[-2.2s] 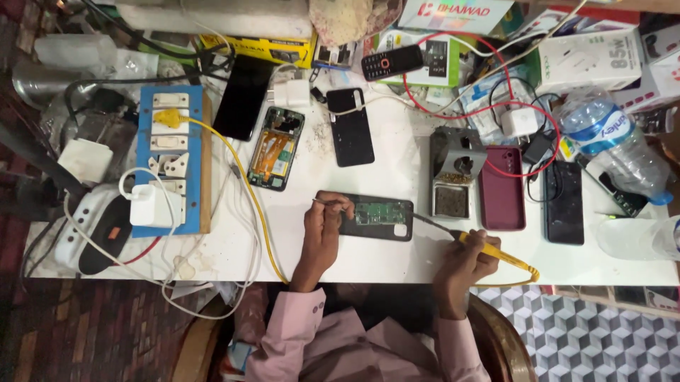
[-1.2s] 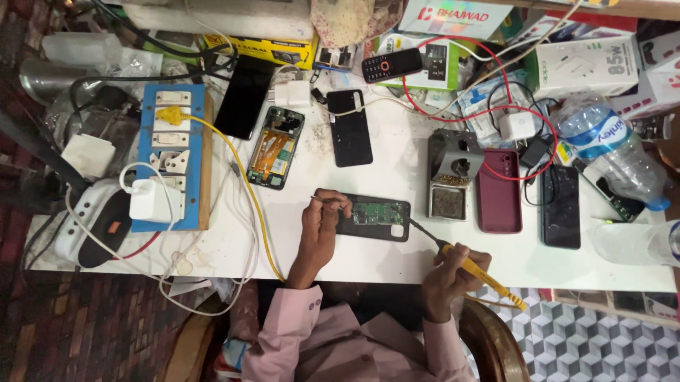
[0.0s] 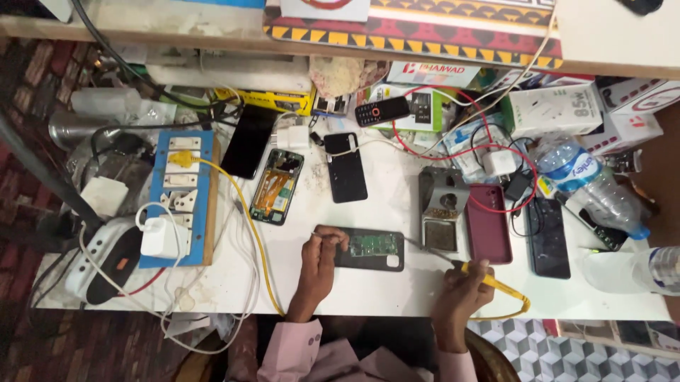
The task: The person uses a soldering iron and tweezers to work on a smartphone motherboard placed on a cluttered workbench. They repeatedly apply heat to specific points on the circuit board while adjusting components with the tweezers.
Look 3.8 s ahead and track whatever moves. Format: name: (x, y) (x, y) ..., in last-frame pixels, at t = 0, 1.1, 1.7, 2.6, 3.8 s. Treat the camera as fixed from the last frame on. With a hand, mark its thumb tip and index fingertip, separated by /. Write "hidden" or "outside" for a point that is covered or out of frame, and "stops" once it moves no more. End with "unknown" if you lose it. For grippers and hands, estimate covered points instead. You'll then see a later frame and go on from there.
yellow soldering iron: (472, 273) (461, 273) (447, 266) (452, 267) (465, 277)
right hand: (485, 262)/(468, 273) (471, 262)/(460, 272) (439, 251)/(437, 260) (444, 254)/(440, 262) (463, 262)/(463, 273)

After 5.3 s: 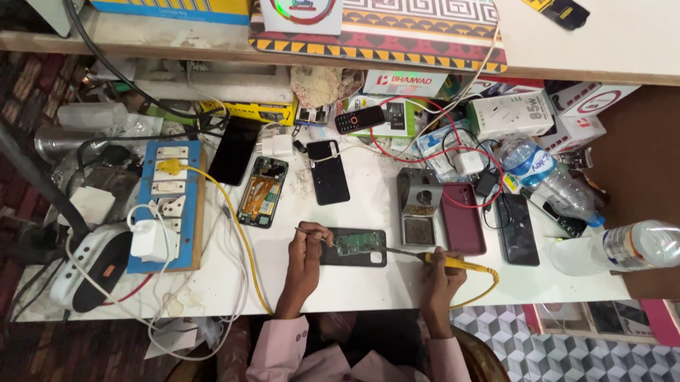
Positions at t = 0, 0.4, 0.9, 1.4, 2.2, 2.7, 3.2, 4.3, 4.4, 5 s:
yellow soldering iron: (443, 261) (441, 261) (443, 261) (442, 264) (441, 258) (442, 261) (440, 263) (430, 262) (431, 264) (424, 262)
right hand: (439, 248)/(435, 257) (439, 249)/(434, 258) (440, 250)/(436, 259) (441, 250)/(435, 258) (441, 247)/(438, 257) (442, 249)/(442, 258) (442, 251)/(439, 258) (423, 247)/(421, 257) stops

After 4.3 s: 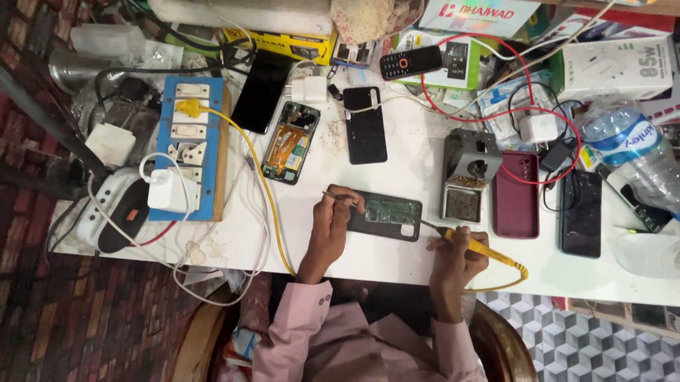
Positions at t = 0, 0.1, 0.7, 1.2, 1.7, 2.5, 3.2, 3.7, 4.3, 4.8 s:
yellow soldering iron: (471, 244) (472, 246) (464, 244) (478, 242) (483, 246) stops
right hand: (465, 227)/(461, 237) (466, 228)/(461, 238) (464, 230)/(456, 238) (481, 239)/(476, 233) (488, 237)/(471, 238) (488, 241)/(480, 247) (481, 237)/(473, 242) (481, 237)/(474, 241) (485, 240)/(476, 245) (494, 241)/(481, 246)

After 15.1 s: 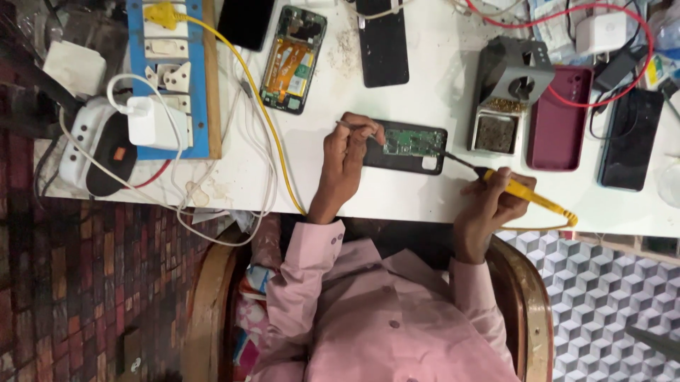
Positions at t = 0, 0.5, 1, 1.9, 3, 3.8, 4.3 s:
metal tweezers: (355, 129) (357, 132) (356, 131) (357, 131) (357, 140) (363, 142) (358, 137)
right hand: (508, 170)/(502, 176) (497, 149)/(497, 162) (519, 179)/(504, 185) (510, 173)/(497, 181) (506, 171)/(493, 175) (512, 175)/(500, 179) (516, 169)/(502, 174)

